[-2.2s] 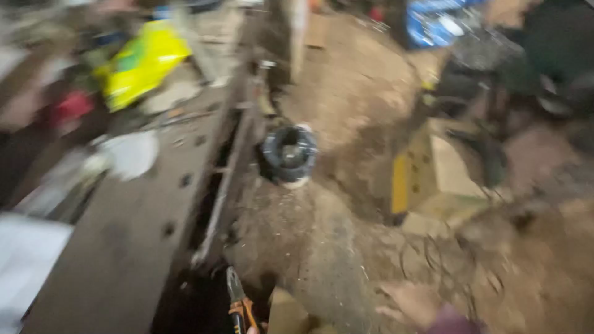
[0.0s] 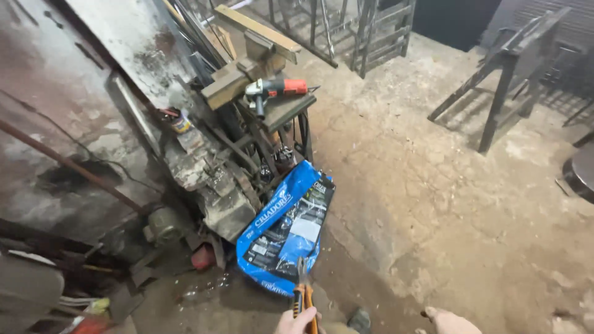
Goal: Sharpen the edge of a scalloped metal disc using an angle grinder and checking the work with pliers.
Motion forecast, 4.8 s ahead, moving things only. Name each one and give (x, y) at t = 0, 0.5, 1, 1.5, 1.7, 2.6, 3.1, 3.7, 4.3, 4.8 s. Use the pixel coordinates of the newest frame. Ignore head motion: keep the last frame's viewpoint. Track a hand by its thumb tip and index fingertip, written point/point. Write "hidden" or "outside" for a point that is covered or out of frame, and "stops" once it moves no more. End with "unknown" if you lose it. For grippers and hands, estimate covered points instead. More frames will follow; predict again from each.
orange and black pliers: (303, 293) (327, 148) (310, 71) (312, 64) (312, 62) (311, 58) (309, 55) (310, 59) (308, 58) (311, 66)
left hand: (310, 310)/(314, 315) (333, 150)/(337, 158) (320, 71)/(321, 83) (324, 58)/(326, 72) (326, 57)/(318, 68) (327, 58)/(325, 64) (325, 47)/(318, 51) (323, 52)/(312, 54) (328, 59)/(320, 63) (334, 70)/(331, 75)
right hand: (420, 319)/(424, 303) (395, 164)/(394, 156) (355, 91)/(351, 88) (337, 50)/(328, 63) (320, 55)/(314, 72) (315, 53)/(312, 66) (316, 59)/(312, 64) (317, 65)/(308, 68) (314, 52)/(310, 62) (314, 52)/(315, 58)

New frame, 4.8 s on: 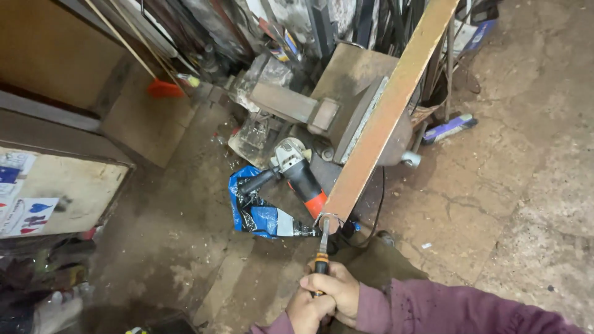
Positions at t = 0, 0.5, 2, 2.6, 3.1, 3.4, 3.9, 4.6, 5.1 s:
left hand: (330, 301)/(331, 292) (335, 300)/(339, 280) (335, 286)/(333, 246) (320, 305)/(323, 266) (319, 293)/(322, 252) (317, 283)/(319, 244) (314, 273)/(316, 237) (315, 298)/(317, 267) (317, 292)/(323, 276)
right hand: (306, 280)/(308, 278) (313, 288)/(313, 280) (316, 283)/(316, 261) (308, 297)/(299, 273) (300, 282)/(298, 249) (293, 270)/(294, 236) (291, 266)/(294, 230) (300, 278)/(293, 261) (293, 284)/(301, 270)

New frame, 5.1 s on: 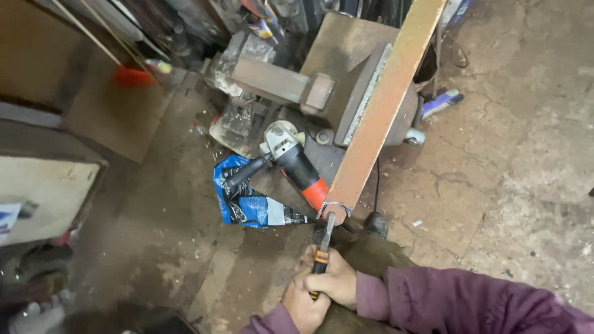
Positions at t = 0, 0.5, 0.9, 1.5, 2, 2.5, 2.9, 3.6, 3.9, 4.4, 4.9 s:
orange and black pliers: (321, 256) (323, 252) (325, 244) (325, 258) (326, 249) (329, 248) (330, 246) (331, 254) (328, 254) (327, 262) (312, 263)
small scalloped metal disc: (334, 214) (337, 216) (338, 204) (334, 213) (337, 206) (338, 209) (340, 214) (339, 212) (340, 217) (339, 220) (323, 220)
left hand: (327, 290)/(331, 272) (324, 277)/(328, 250) (331, 279)/(326, 252) (327, 300)/(331, 277) (330, 289)/(329, 258) (334, 277)/(335, 254) (334, 263)/(334, 236) (337, 286)/(327, 246) (332, 277)/(327, 247) (331, 308)/(338, 275) (319, 306)/(314, 284)
right hand: (300, 284)/(308, 268) (307, 277)/(317, 257) (307, 275)/(319, 263) (307, 288)/(319, 276) (310, 284)/(320, 273) (316, 278)/(315, 266) (313, 265)/(316, 250) (312, 282)/(316, 270) (311, 279)/(310, 264) (327, 306)/(316, 268) (360, 302)/(357, 296)

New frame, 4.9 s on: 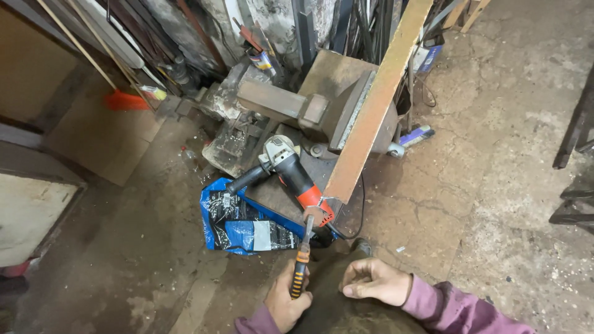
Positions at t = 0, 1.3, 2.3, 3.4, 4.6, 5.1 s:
orange and black pliers: (303, 256) (214, 258) (172, 251) (381, 305) (351, 295) (350, 295)
red and black angle grinder: (293, 176) (288, 180) (283, 251) (434, 320) (429, 319) (426, 313)
small scalloped metal disc: (313, 216) (217, 207) (137, 210) (413, 261) (361, 257) (360, 256)
left hand: (310, 296)/(305, 277) (209, 297)/(232, 284) (200, 286)/(215, 259) outside/(375, 302) (355, 328)/(344, 299) (356, 328)/(351, 309)
right hand: (348, 292)/(345, 288) (268, 209)/(277, 179) (278, 270)/(292, 234) outside/(446, 317) outside/(433, 318) outside/(429, 313)

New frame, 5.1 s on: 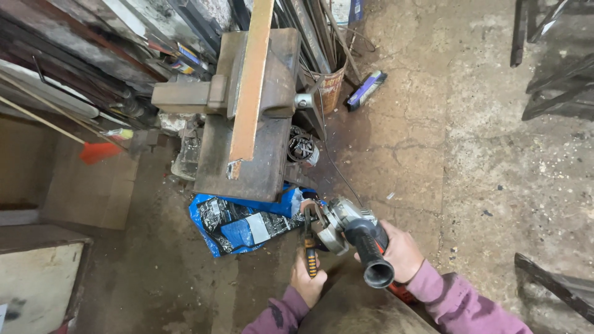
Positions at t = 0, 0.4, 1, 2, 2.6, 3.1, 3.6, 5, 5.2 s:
orange and black pliers: (309, 244) (313, 246) hidden (313, 247) (313, 249) (320, 250) (325, 251) (335, 258) (336, 257)
red and black angle grinder: (366, 234) (364, 231) (364, 230) (366, 238) (366, 238) (375, 240) (384, 242) (402, 246) (403, 248)
small scalloped metal disc: (308, 207) (311, 210) hidden (312, 212) (313, 213) (322, 214) (329, 216) (348, 223) (348, 223)
left hand: (321, 271)/(313, 256) (324, 271)/(315, 255) (324, 275)/(314, 255) (326, 281)/(322, 266) (325, 284)/(322, 270) (330, 287)/(327, 274) (333, 288)/(331, 269) (337, 291)/(333, 277) (336, 291)/(333, 276)
right hand: (356, 257)/(368, 233) (356, 255)/(369, 231) (359, 252)/(370, 227) (364, 260)/(373, 231) (363, 262)/(372, 227) (372, 265)/(380, 229) (379, 264)/(388, 237) (402, 267)/(406, 238) (403, 266)/(409, 237)

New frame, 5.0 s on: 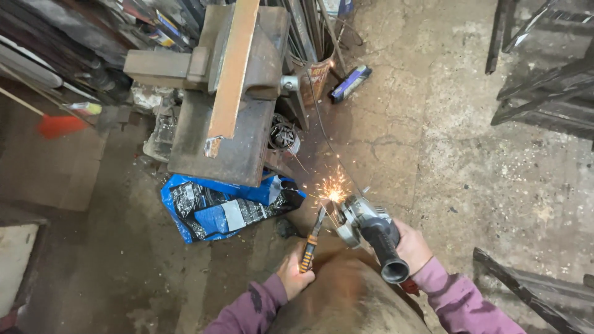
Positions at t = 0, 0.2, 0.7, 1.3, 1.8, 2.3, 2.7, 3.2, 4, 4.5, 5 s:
orange and black pliers: (311, 240) (312, 240) (315, 244) (318, 247) (322, 249) (323, 255) (318, 251) (315, 249) (301, 266) stops
red and black angle grinder: (375, 230) (376, 232) (385, 224) (387, 225) (402, 227) (400, 232) (396, 236) (387, 238) (385, 243) (384, 247) (383, 249)
small scalloped metal disc: (326, 207) (325, 208) (332, 213) (335, 216) (342, 219) (345, 227) (338, 222) (332, 218) (331, 245) (332, 248) (330, 250)
left hand: (311, 272)/(308, 259) (310, 273)/(307, 258) (310, 276)/(307, 256) (312, 280)/(311, 252) (312, 282)/(305, 254) (313, 286)/(309, 256) (310, 285)/(304, 258) (308, 281)/(302, 257) (283, 296)/(285, 273) stops
right hand: (373, 249)/(380, 223) (375, 249)/(382, 222) (389, 249)/(392, 221) (394, 252)/(395, 219) (406, 250)/(405, 226) (401, 256)/(393, 223) (398, 260)/(392, 231) (382, 259)/(382, 229) (392, 265)/(386, 240) (391, 267)/(384, 240) (389, 267)/(380, 231)

